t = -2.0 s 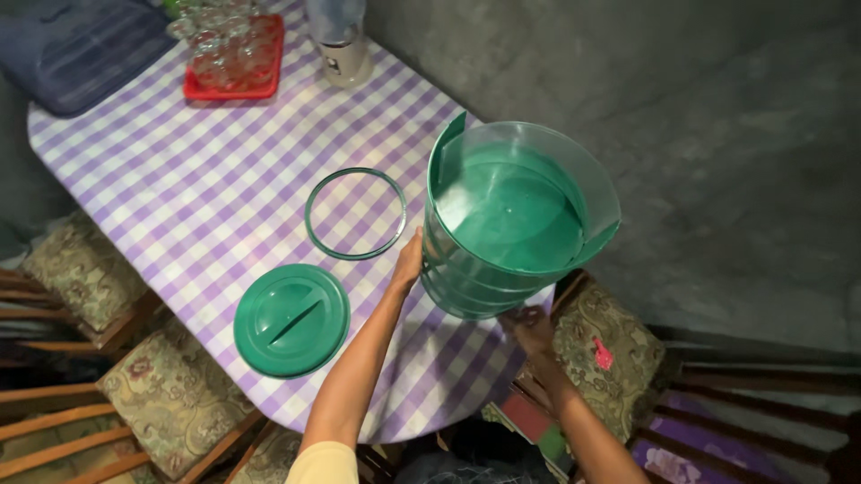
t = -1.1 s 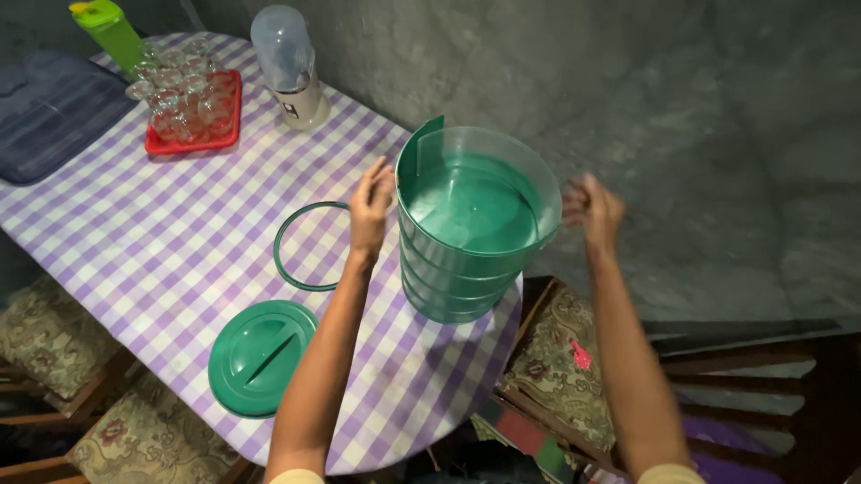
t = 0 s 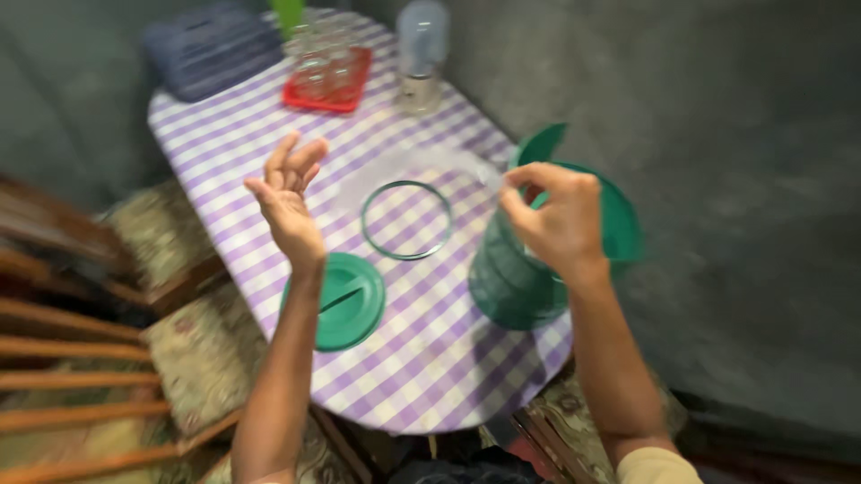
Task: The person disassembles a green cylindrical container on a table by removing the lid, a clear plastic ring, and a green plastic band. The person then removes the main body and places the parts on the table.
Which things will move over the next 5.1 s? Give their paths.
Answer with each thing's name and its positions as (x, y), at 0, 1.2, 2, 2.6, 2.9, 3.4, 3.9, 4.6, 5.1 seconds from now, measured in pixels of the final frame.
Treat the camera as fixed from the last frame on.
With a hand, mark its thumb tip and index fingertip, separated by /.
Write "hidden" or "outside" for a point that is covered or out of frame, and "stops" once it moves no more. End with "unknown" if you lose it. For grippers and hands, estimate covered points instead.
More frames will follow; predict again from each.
tall green cylindrical container: (535, 269) (535, 269) (535, 269) (535, 269) (535, 269) (535, 269) (529, 252) (489, 259) (494, 248)
clear curved plastic panel: (410, 161) (290, 225) (282, 220) stops
green curved plastic band: (538, 151) (538, 151) (538, 151) (538, 151) (538, 151) (538, 151) (475, 182) (437, 169) (451, 148)
round green lid: (339, 301) (339, 301) (339, 301) (338, 311) (338, 317) (327, 321) stops
left hand: (264, 177)/(299, 135) (251, 262)/(249, 258) (269, 284)/(250, 280) (309, 333)/(288, 318) (309, 340)/(288, 322) (387, 295)/(380, 277) (460, 279)/(455, 263) (423, 228)/(437, 235) (419, 242)/(418, 230)
right hand: (506, 187)/(508, 180) (342, 224)/(339, 217) (353, 246)/(360, 232) (375, 289)/(372, 274) (385, 304)/(377, 284) (466, 332)/(465, 327) (570, 294)/(563, 289) (479, 333)/(498, 326) (547, 334)/(523, 335)

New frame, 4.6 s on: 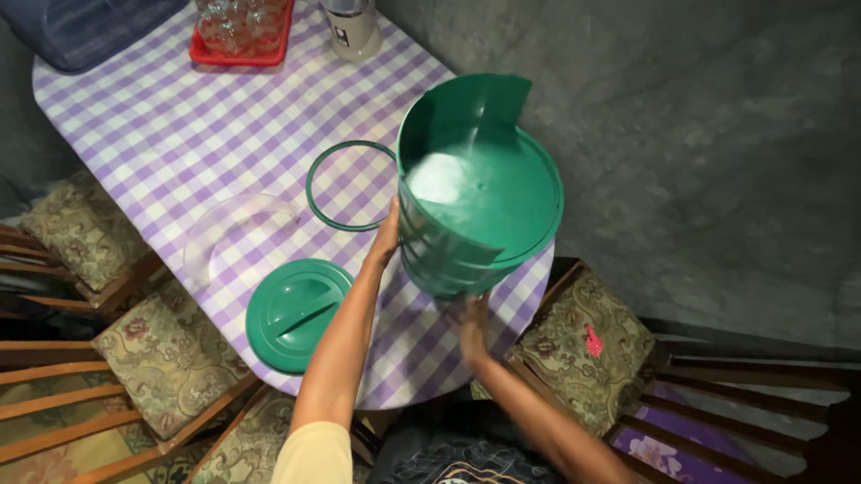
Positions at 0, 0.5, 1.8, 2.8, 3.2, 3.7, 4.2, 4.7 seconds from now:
tall green cylindrical container: (471, 218) (479, 213) (489, 231) (494, 221) (494, 232) (498, 225) (497, 226) (491, 230)
green curved plastic band: (409, 148) (424, 125) (490, 110) stops
left hand: (394, 196)/(410, 197) (395, 219)/(391, 203) (443, 236)/(396, 181) (567, 262)/(567, 211) (516, 267)/(500, 269) (443, 250)/(393, 201) (439, 246)/(405, 193) (443, 241)/(400, 192)
right hand: (472, 297)/(489, 284) (542, 287)/(517, 291) (570, 218)/(592, 197) (581, 160)/(580, 164) (624, 120)/(641, 131) (419, 239)/(447, 236) (414, 221)/(441, 227) (420, 223)/(426, 218)

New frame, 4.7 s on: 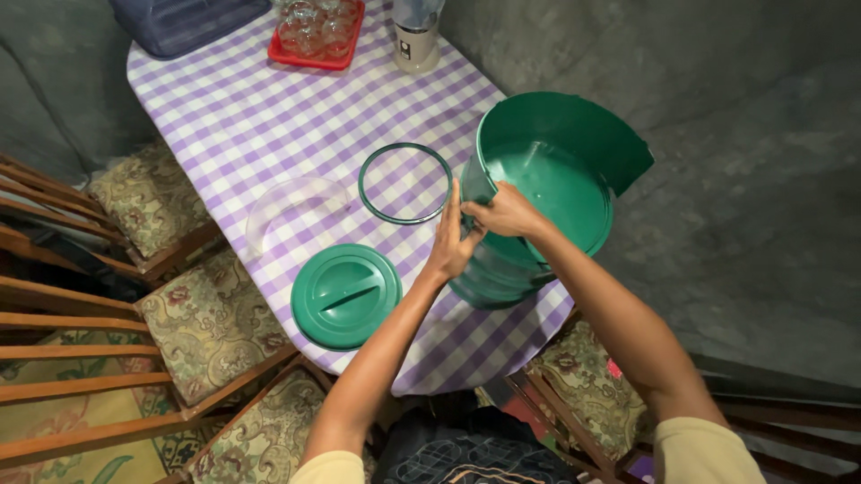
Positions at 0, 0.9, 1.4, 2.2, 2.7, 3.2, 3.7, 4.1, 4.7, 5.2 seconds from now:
tall green cylindrical container: (530, 223) (530, 221) (522, 222) (558, 225) (559, 230) (550, 233) (547, 235) (548, 239) (541, 242) (541, 247)
green curved plastic band: (541, 117) (542, 115) (538, 112) (534, 135) (535, 137) (538, 129) (536, 130) (539, 149) (547, 147) (551, 152)
left hand: (484, 229)/(452, 178) (486, 231)/(454, 177) (440, 179)/(444, 160) (502, 244)/(489, 200) (498, 212)/(498, 172) (494, 193)/(505, 162) (493, 194)/(504, 163) (499, 197)/(509, 166) (507, 167)/(515, 150) (518, 159)/(534, 153)
right hand: (466, 208)/(470, 206) (462, 201)/(483, 207) (468, 241)/(478, 225) (542, 274)/(551, 252) (520, 221)/(523, 214) (532, 209)/(535, 204) (553, 216)/(550, 198) (516, 126)/(553, 140) (540, 117)/(542, 136) (535, 128)/(546, 148)

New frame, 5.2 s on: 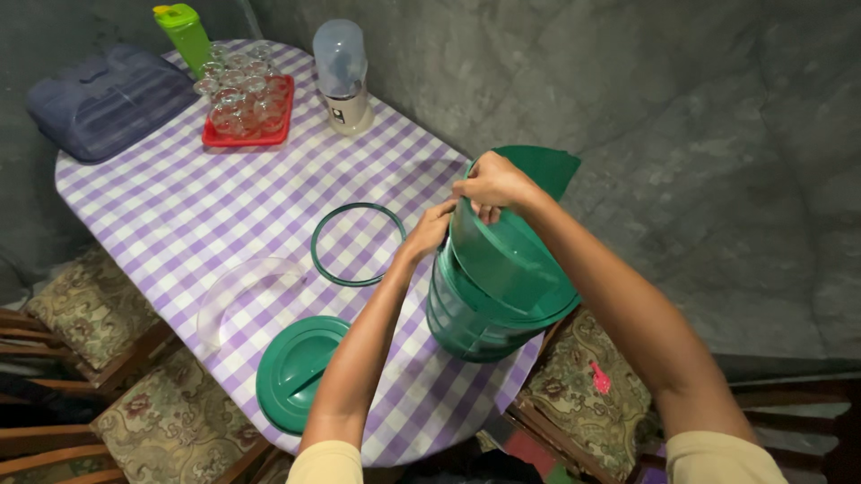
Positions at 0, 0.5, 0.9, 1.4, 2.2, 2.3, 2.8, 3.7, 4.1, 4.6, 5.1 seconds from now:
tall green cylindrical container: (498, 289) (495, 271) stops
clear curved plastic panel: (237, 277) (237, 277) (237, 277) (237, 277) (237, 277) (237, 277) (237, 277) (237, 277) (237, 277) (176, 258) (215, 288)
green curved plastic band: (482, 204) (480, 202) (408, 156) (312, 192) (190, 284) (173, 294) (199, 298) (176, 224) (204, 236) (194, 238) (194, 238)
left hand: (456, 213)/(470, 204) (427, 204)/(428, 177) (378, 206)/(387, 195) (275, 266)/(290, 246) (183, 397)/(185, 379) (168, 403)/(182, 389) (167, 379)/(166, 370) (164, 302)/(154, 286) (193, 307)/(183, 297) (194, 319)/(187, 315) (204, 353)/(199, 342)
right hand: (459, 189)/(474, 205) (476, 168)/(490, 183) (442, 136)/(439, 167) (400, 208)/(390, 182) (289, 262)/(312, 251) (284, 278)/(295, 261) (286, 289)/(291, 284) (263, 226)/(255, 213) (281, 238)/(274, 228) (271, 256)/(272, 251) (294, 283)/(293, 277)

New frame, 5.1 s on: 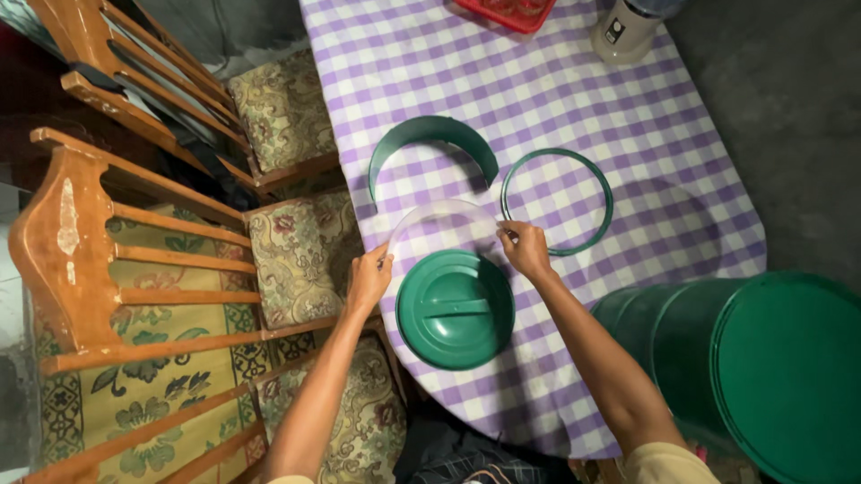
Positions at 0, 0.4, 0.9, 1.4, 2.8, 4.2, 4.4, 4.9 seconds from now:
tall green cylindrical container: (740, 370) (740, 370) (740, 370) (740, 370) (707, 356) (692, 325) (702, 332) (717, 339)
green curved plastic band: (428, 129) (428, 129) (435, 127) (434, 145) (459, 190) stops
left hand: (391, 255)/(390, 239) (386, 234)/(364, 209) (384, 196)/(374, 179) (377, 214)/(365, 194) outside/(715, 438) (703, 339)/(699, 305) (694, 361)/(697, 321) (695, 401)/(703, 367)
right hand: (500, 232)/(501, 224) (508, 220)/(520, 206) (489, 185)/(496, 166) (499, 200)/(501, 184) outside outside outside outside

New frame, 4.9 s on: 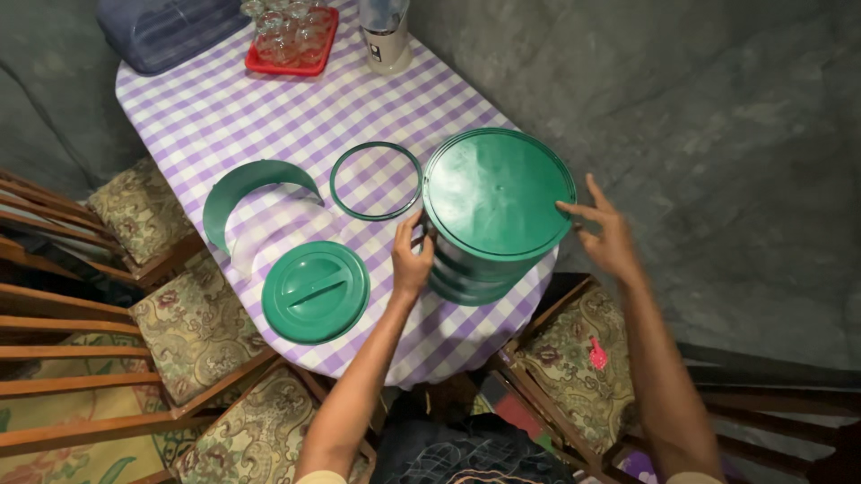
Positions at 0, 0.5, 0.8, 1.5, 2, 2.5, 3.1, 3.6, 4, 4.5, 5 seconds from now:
tall green cylindrical container: (492, 215) (489, 216) (487, 215) (510, 215) stops
left hand: (429, 232)/(422, 208) (418, 220)/(414, 205) (413, 219)/(411, 200) (460, 251)/(446, 231) (474, 249)/(476, 245) (473, 247)/(470, 243) (475, 250)/(438, 209) (480, 249)/(443, 179) (473, 249)/(438, 181) (460, 238)/(435, 179) (451, 232)/(431, 181)
right hand: (574, 233)/(557, 198) (448, 258)/(450, 231) (436, 246)/(439, 226) (491, 266)/(484, 243) (499, 263)/(488, 240) (498, 258)/(486, 237) (507, 260)/(496, 237) (504, 260)/(495, 239) (494, 258)/(486, 237) (474, 244)/(476, 233) (465, 245)/(470, 234)

